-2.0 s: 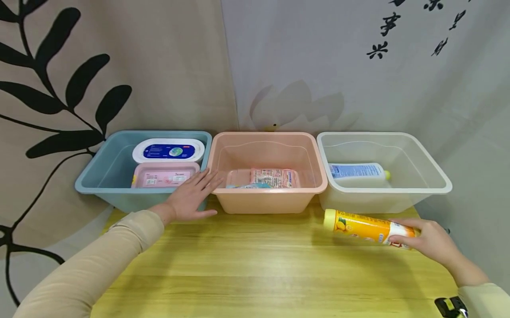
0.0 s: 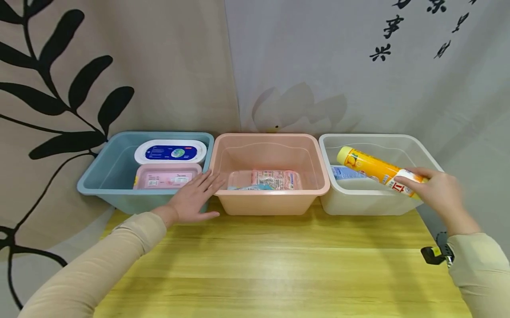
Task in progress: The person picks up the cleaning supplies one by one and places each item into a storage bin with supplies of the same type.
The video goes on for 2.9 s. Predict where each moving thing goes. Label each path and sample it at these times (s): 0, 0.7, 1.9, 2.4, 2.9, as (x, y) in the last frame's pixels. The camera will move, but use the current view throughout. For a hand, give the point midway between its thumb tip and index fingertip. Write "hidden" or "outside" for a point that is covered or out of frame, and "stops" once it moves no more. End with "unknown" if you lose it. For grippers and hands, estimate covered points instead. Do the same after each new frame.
orange and yellow detergent bottle: (381, 171) (365, 169) (363, 171) (366, 164) (362, 165)
right hand: (396, 174) (375, 169) (377, 167) (416, 156) (428, 154)

